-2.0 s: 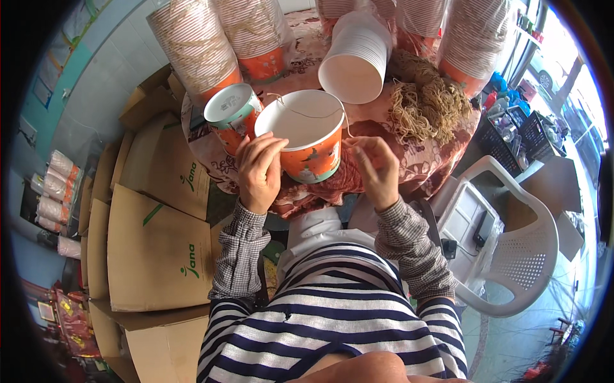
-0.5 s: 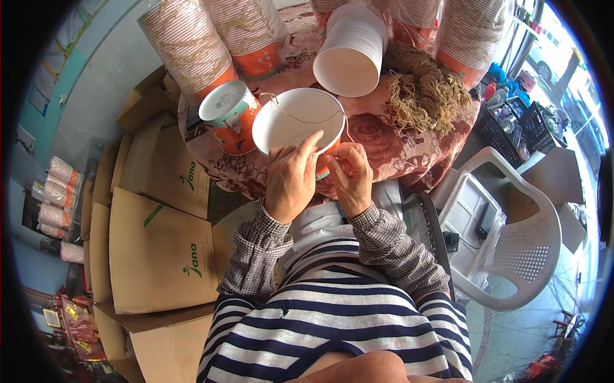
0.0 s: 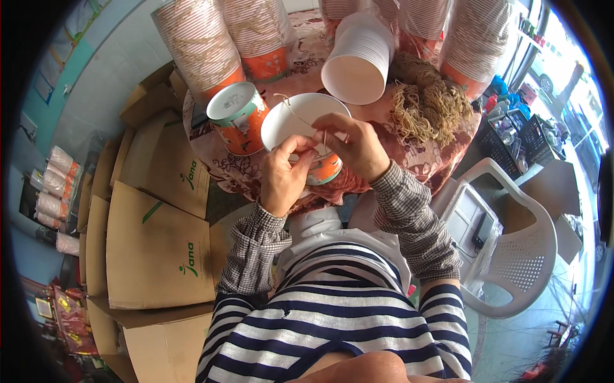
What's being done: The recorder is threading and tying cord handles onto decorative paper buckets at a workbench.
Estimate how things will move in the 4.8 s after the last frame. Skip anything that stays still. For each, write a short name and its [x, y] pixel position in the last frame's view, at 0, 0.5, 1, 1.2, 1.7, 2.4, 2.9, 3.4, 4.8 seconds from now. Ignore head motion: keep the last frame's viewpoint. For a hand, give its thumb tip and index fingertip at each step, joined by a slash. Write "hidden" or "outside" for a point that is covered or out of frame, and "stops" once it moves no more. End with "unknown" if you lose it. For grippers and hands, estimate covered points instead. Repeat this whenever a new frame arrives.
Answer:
tan twine cord: [309, 124] [310, 128] [305, 126] [304, 126] [322, 144] [325, 147] [307, 124] [312, 127] [314, 123]
left hand: [316, 151]/[313, 142] [316, 145]/[309, 136] [326, 148]/[317, 131] [328, 148]/[322, 140] [322, 148]/[322, 147] [315, 142]/[316, 138] [320, 143]/[317, 129] [315, 142]/[313, 133] [321, 153]/[321, 149]
right hand: [324, 139]/[321, 123] [325, 133]/[321, 129] [320, 126]/[332, 134] [316, 126]/[335, 135] [348, 122]/[342, 114] [349, 140]/[351, 135] [322, 137]/[322, 133] [328, 148]/[327, 142] [334, 140]/[333, 133]

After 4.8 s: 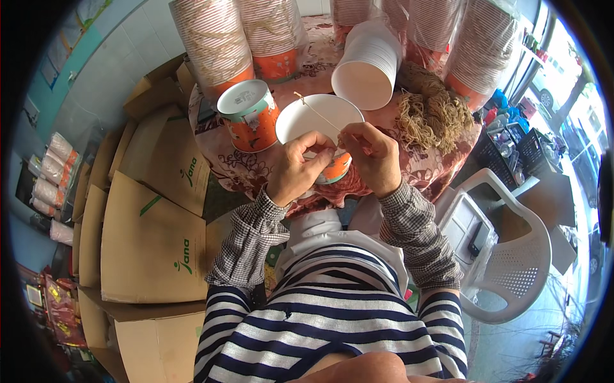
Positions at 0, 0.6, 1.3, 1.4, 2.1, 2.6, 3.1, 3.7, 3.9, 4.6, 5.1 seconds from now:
orange and teal paper bucket: [319, 132] [321, 131] [331, 129] [329, 128] [323, 130] [251, 86] [242, 104] [249, 114] [252, 112] [265, 115] [263, 116]
orange and teal paper bucket: [248, 115] [248, 115] [248, 115] [248, 115] [248, 115] [248, 115] [248, 115] [248, 115] [263, 147] [273, 154] [273, 154]
tan twine cord: [328, 123] [332, 117] [374, 121] [371, 121] [336, 158] hidden hidden hidden hidden hidden hidden
left hand: [333, 151]/[333, 148] [343, 151]/[339, 146] [348, 162]/[346, 162] [344, 159]/[342, 158] [319, 147]/[318, 145] [235, 124]/[238, 121] [240, 140]/[241, 136] [226, 113]/[218, 103] [230, 105]/[224, 101] [257, 114]/[248, 111] [261, 117]/[251, 114]
right hand: [347, 140]/[346, 133] [353, 137]/[352, 130] [396, 100]/[393, 88] [395, 104]/[392, 94] [373, 153]/[370, 140] [384, 147]/[378, 145] [383, 148]/[377, 147] [382, 149]/[377, 147] [372, 151]/[367, 150] [290, 168]/[294, 146] [289, 171]/[291, 148]

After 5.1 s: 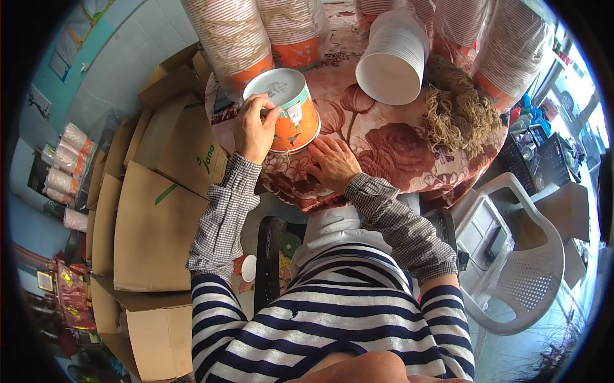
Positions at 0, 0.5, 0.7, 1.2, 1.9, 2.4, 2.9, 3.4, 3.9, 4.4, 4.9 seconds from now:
orange and teal paper bucket: [283, 109] [271, 107] [268, 105] stops
orange and teal paper bucket: [293, 150] [282, 144] [282, 140] [288, 134] hidden hidden hidden hidden hidden hidden hidden
tan twine cord: hidden hidden hidden hidden [421, 132] [390, 116] [389, 124] [370, 95] [373, 98] [362, 102] [362, 106]
left hand: [280, 110]/[270, 107] [261, 104]/[253, 100] [254, 108]/[248, 101] [290, 149]/[282, 133] [374, 159]/[378, 149] [384, 122]/[390, 118] [388, 123]/[394, 123] [368, 98]/[369, 94] [352, 89]/[358, 101] [364, 102]/[363, 105] [360, 108]/[357, 106]
right hand: [309, 166]/[312, 142] [291, 172]/[295, 156] [297, 179]/[297, 162] [439, 137]/[442, 133] [420, 138]/[423, 137] [396, 113]/[393, 111] [394, 123]/[390, 118] [370, 103]/[368, 94] [374, 95]/[373, 98] [371, 98]/[369, 100] [368, 106]/[369, 103]

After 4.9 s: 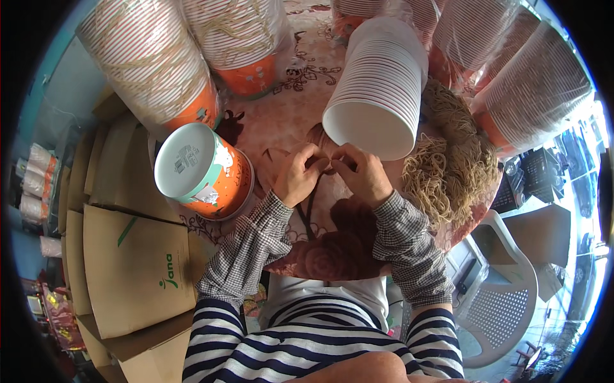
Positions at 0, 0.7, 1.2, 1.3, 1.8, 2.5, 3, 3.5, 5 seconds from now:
orange and teal paper bucket: hidden [372, 127] [372, 113] [369, 111] [360, 112] [316, 154] [291, 126] [277, 121] [300, 117]
tan twine cord: [330, 160] [422, 127] [417, 120] [418, 120] [418, 123] [391, 122] [347, 143] [333, 154] [341, 151]
left hand: [327, 161]/[324, 158] [331, 119]/[323, 116] [332, 104]/[324, 100] [329, 106]/[322, 103] [323, 113]/[317, 109] [273, 177]/[291, 149] [323, 169]/[314, 149] [305, 146]/[291, 127] [282, 147]/[287, 138]
right hand: [337, 163]/[339, 158] [425, 129]/[425, 129] [419, 124]/[420, 124] [419, 124]/[420, 125] [420, 128]/[418, 127] [395, 129]/[397, 126] [355, 148]/[357, 144] [343, 160]/[342, 156] [347, 155]/[347, 151]

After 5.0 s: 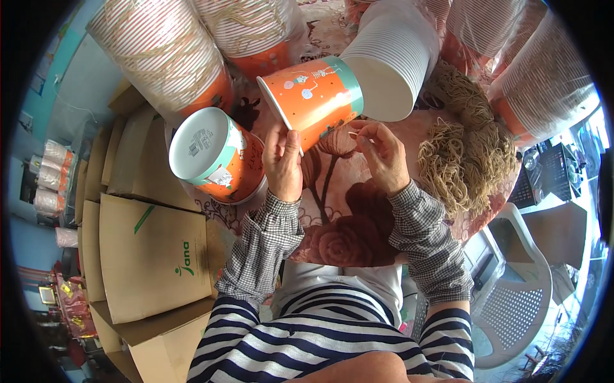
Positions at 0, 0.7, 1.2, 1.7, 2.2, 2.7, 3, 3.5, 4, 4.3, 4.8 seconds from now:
orange and teal paper bucket: [311, 100] [308, 105] [304, 98] [303, 103] [307, 104] [300, 106] [298, 109] [304, 106] [302, 108] stops
tan twine cord: [354, 134] [349, 136] [340, 147] [342, 142] [347, 143] [342, 146] [391, 141] [364, 128] [363, 136] [362, 135] [367, 130]
left hand: [294, 129]/[299, 121] [341, 152]/[336, 140] [314, 135]/[316, 124] [338, 151]/[330, 142] [339, 149]/[336, 137] [335, 143]/[334, 138] [355, 147]/[355, 141] [355, 136]/[359, 123] [351, 132]/[350, 122] [351, 131]/[349, 123] [350, 136]/[352, 128]
right hand: [360, 139]/[361, 134] [354, 147]/[354, 140] [349, 151]/[351, 146] [350, 148]/[352, 141] [348, 148]/[350, 140] [347, 150]/[347, 138] [352, 149]/[348, 133] [370, 137]/[370, 128] [376, 131]/[377, 132] [367, 143]/[368, 136] [381, 131]/[385, 128]

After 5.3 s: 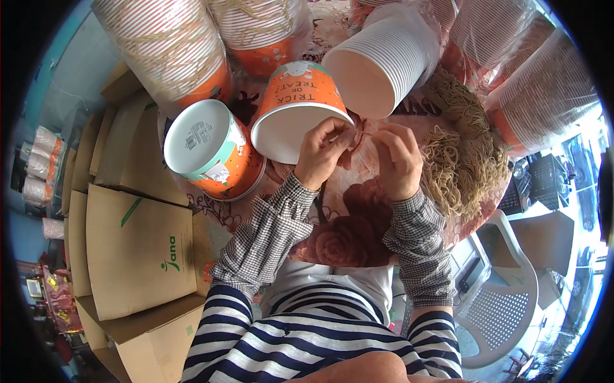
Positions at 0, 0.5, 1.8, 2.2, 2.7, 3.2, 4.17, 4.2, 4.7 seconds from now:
tan twine cord: [365, 133] [363, 139] [360, 142] [358, 138] [359, 138] [361, 137] [354, 137] stops
left hand: [354, 132]/[354, 135] [363, 145]/[367, 143] [356, 146]/[355, 137] [351, 136]/[357, 137] [351, 136]/[357, 135] [351, 137]/[359, 135] [343, 128]/[345, 127] [343, 128]/[345, 127] [361, 157]/[365, 150]
right hand: [378, 140]/[379, 133] [368, 144]/[370, 135] [367, 149]/[371, 140] [365, 146]/[364, 136] [360, 145]/[363, 139] [368, 140]/[370, 132] [369, 143]/[371, 137] [368, 145]/[369, 140] [372, 145]/[375, 141]

